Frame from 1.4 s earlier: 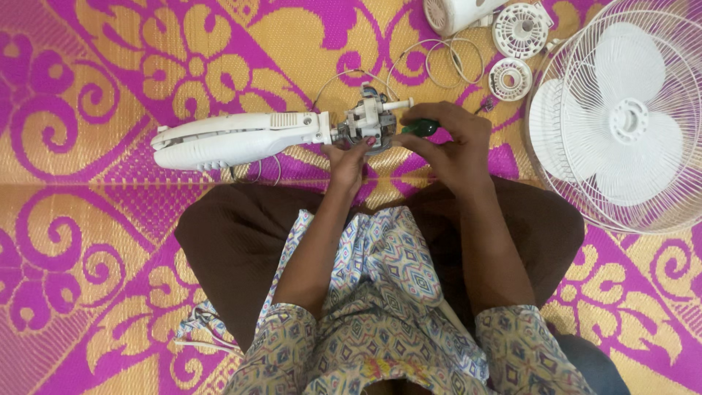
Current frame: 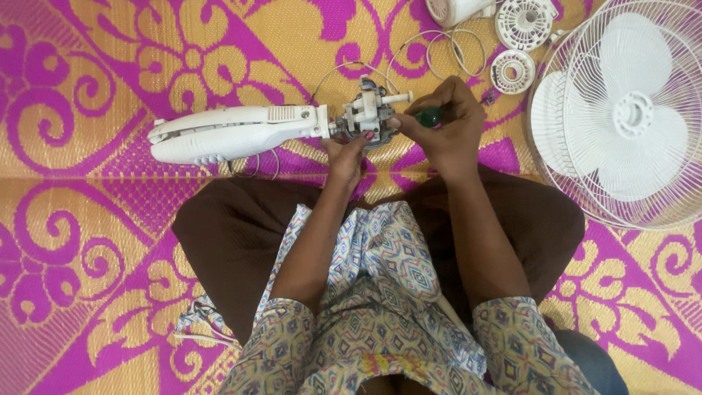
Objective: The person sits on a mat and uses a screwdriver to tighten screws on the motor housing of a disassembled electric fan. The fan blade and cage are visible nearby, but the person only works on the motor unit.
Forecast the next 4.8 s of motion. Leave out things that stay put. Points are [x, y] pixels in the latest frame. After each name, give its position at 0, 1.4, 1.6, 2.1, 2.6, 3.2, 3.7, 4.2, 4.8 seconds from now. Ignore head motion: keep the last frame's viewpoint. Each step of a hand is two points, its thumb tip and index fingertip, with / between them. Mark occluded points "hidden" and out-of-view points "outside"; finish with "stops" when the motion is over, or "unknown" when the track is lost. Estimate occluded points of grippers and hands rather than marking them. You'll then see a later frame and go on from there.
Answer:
green-handled screwdriver: [423, 117] [422, 109] [418, 104] [416, 104] [410, 104] [416, 103] [410, 106] [410, 95] [406, 107]
right hand: [395, 118]/[424, 108] [398, 101]/[419, 107] [397, 105]/[406, 101] [398, 117]/[407, 79] [380, 104]/[411, 75] [399, 106]/[420, 84] [408, 111]/[411, 77] [389, 99]/[414, 77] [405, 124]/[402, 80]

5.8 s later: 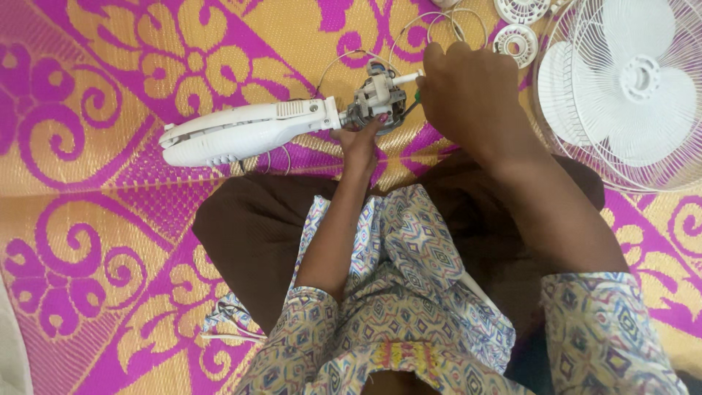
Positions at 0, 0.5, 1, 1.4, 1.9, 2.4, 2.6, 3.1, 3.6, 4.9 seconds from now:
green-handled screwdriver: [418, 97] [418, 94] [417, 76] [435, 74] [590, 58] [543, 119] [523, 117] [486, 73] [447, 110] [400, 113]
fan motor unit with white stand: [290, 120] [289, 119] [289, 119] [290, 118] [288, 118] [300, 116] [299, 117] [306, 112] [301, 109] [298, 104]
left hand: [381, 118]/[350, 113] [376, 119]/[349, 111] [378, 117]/[352, 109] [379, 117]/[353, 105] [377, 115]/[352, 105] [383, 115]/[356, 103] [382, 115]/[356, 105] [386, 113]/[361, 98] [375, 106]/[374, 105] [364, 103]/[371, 95]
right hand: [422, 79]/[441, 72] [425, 96]/[413, 72] [396, 83]/[417, 64] [413, 63]/[440, 61] [567, 35]/[583, 38] [496, 83]/[496, 74] [488, 87]/[486, 86] [483, 72]/[482, 67] [429, 107]/[429, 100] [385, 110]/[386, 106]

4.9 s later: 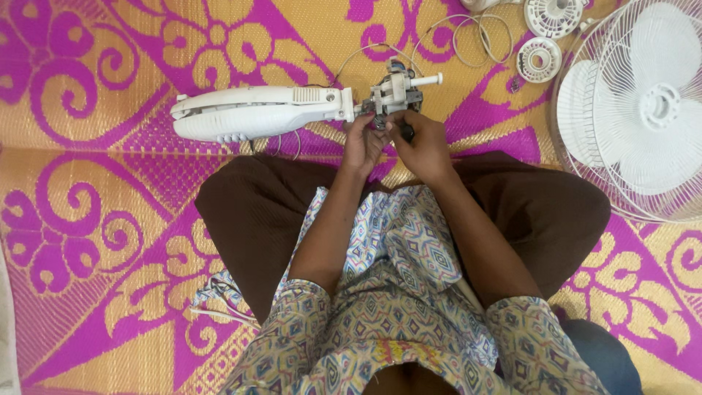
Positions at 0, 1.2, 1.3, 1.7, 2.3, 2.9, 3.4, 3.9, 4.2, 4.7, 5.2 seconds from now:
green-handled screwdriver: [405, 131] [402, 130] [402, 130] [401, 131] [416, 126] [426, 114] [420, 111] [418, 110] [418, 111] [416, 113] [402, 105]
right hand: [390, 126]/[391, 121] [387, 125]/[387, 120] [387, 126]/[387, 120] [382, 126]/[386, 120] [407, 133]/[408, 108] [423, 117]/[434, 94] [413, 114]/[423, 94] [409, 116]/[419, 95] [407, 118]/[416, 96] [404, 119]/[411, 99] [403, 113]/[399, 70]

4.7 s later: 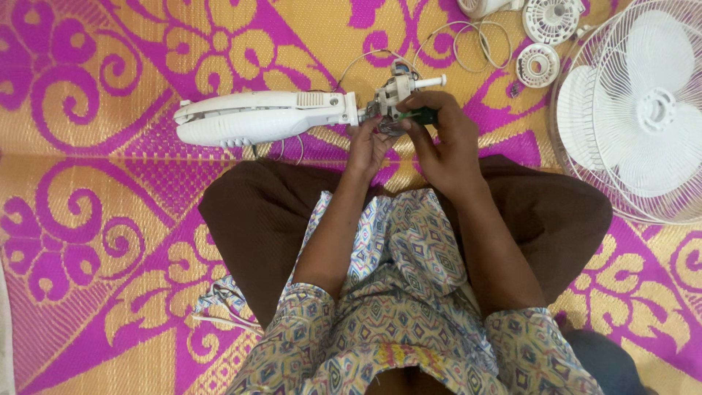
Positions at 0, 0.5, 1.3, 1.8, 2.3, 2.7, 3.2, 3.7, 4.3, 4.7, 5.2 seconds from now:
green-handled screwdriver: [418, 116] [404, 108] [423, 106] [410, 106] [405, 95] [405, 98] [405, 108] [408, 118] [410, 126] [411, 144] [435, 129]
fan motor unit with white stand: [307, 111] [307, 112] [308, 109] [305, 108] [307, 109] [309, 108] [309, 111] [309, 110] [321, 105] [326, 109] [319, 111]
left hand: [378, 117]/[389, 113] [378, 118]/[387, 111] [380, 115]/[386, 108] [377, 113]/[388, 111] [378, 113]/[380, 110] [380, 115]/[383, 108] [380, 118]/[383, 113] [374, 117]/[380, 110] [389, 122]/[393, 106] [402, 134]/[408, 139] [393, 123]/[396, 115]
right hand: [406, 122]/[412, 102] [405, 116]/[401, 74] [407, 107]/[414, 94] [396, 118]/[405, 93] [389, 105]/[386, 68] [387, 103]/[399, 80] [414, 116]/[404, 67] [381, 119]/[411, 113] [391, 139]/[394, 111] [403, 152]/[392, 130] [419, 139]/[423, 105]

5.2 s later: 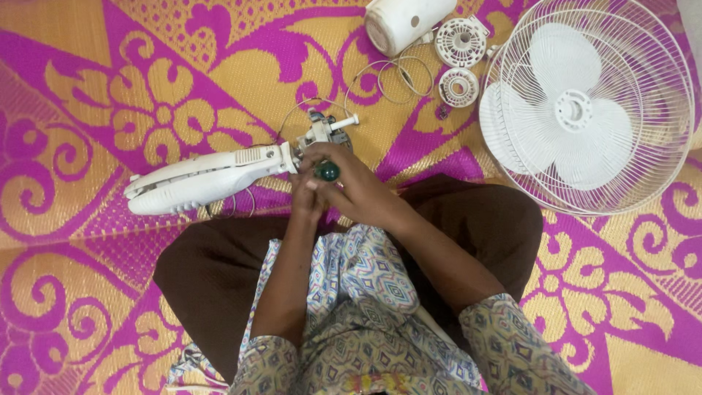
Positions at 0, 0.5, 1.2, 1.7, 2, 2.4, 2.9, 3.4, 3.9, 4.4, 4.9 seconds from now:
green-handled screwdriver: [326, 171] [313, 167] hidden hidden hidden [280, 160] [323, 152] [370, 144] [360, 150] [357, 143] [360, 144]
left hand: [320, 164]/[324, 156] [307, 166]/[304, 157] [309, 164]/[303, 154] [309, 162]/[312, 154] [311, 162]/[314, 155] [310, 161]/[305, 156] [313, 159]/[312, 152] [314, 159]/[308, 159] [315, 159]/[312, 154] [308, 174]/[296, 167] [312, 170]/[308, 166]
right hand: [314, 181]/[308, 152] [318, 178]/[301, 147] [284, 150]/[283, 143] [287, 158]/[273, 145] [292, 152]/[289, 145] [291, 154]/[277, 136] [284, 171]/[297, 160] [390, 118]/[393, 123] [343, 150]/[343, 131] stops

